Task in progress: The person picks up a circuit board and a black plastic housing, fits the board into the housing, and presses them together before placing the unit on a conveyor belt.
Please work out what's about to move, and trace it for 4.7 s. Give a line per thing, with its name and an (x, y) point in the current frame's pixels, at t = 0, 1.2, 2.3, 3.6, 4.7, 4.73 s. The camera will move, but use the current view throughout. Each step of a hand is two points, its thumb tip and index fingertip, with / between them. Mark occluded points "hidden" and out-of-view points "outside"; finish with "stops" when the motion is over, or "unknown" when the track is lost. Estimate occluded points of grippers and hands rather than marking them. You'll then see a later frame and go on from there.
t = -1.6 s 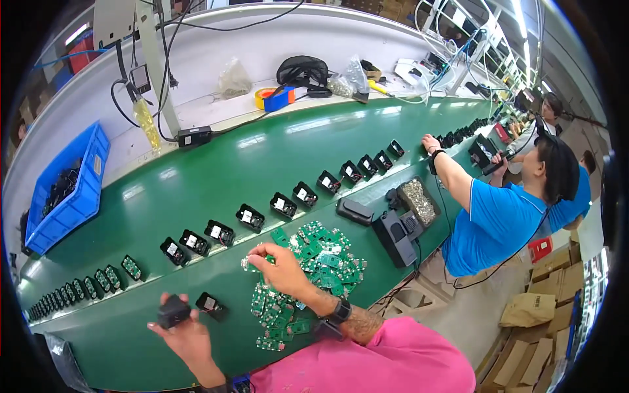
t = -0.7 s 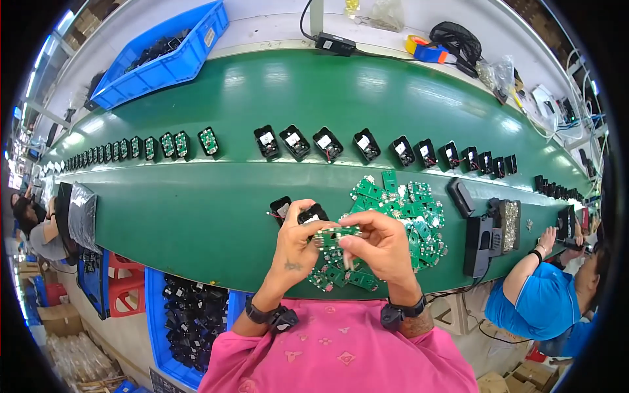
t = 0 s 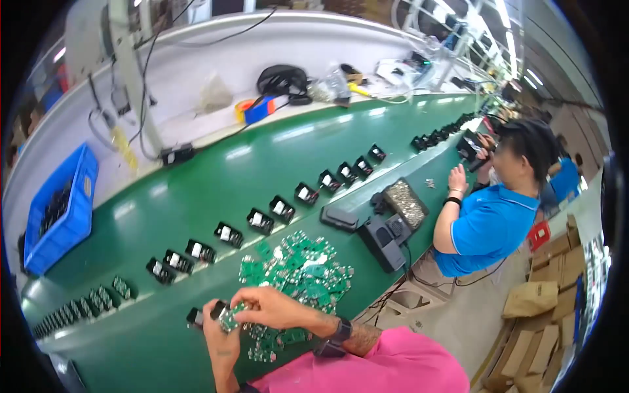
black plastic housing: (219, 311) hidden (208, 361) (213, 326) (223, 343) (223, 344)
green circuit board: (232, 317) (268, 304) (217, 368) (219, 320) (232, 337) (232, 338)
left hand: (241, 320)/(221, 301) (286, 313)/(269, 294) (234, 359)/(206, 340) (240, 316)/(213, 299) (245, 347)/(216, 343) (243, 349)/(216, 343)
right hand: (237, 318)/(233, 306) (276, 312)/(266, 304) (244, 352)/(244, 349) (236, 300)/(244, 303) (232, 332)/(255, 331) (231, 333)/(255, 332)

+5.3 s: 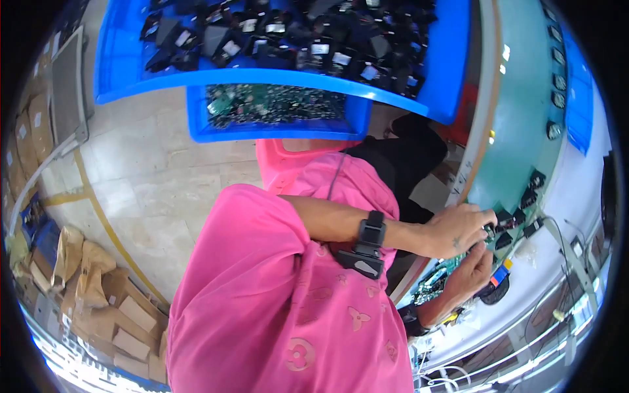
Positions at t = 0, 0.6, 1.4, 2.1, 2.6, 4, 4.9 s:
black plastic housing: (488, 232) (487, 243) (503, 255) (550, 169) stops
green circuit board: (486, 234) (485, 243) (502, 256) (551, 169) stops
black plastic housing: (537, 180) (537, 180) (537, 180) (537, 180) (537, 180) (490, 218) (481, 243)
green circuit board: hidden hidden hidden hidden hidden (462, 277) (466, 255)
left hand: (480, 234)/(487, 225) (476, 237)/(482, 228) (490, 240)/(496, 234) (476, 231)/(505, 220) outside (464, 216)/(492, 210) (463, 244)/(466, 246)
right hand: (483, 244)/(472, 254) (468, 248)/(461, 253) (487, 250)/(497, 243) (465, 262)/(469, 259) (460, 274)/(466, 272) (462, 273)/(470, 269) (470, 263)/(471, 258)

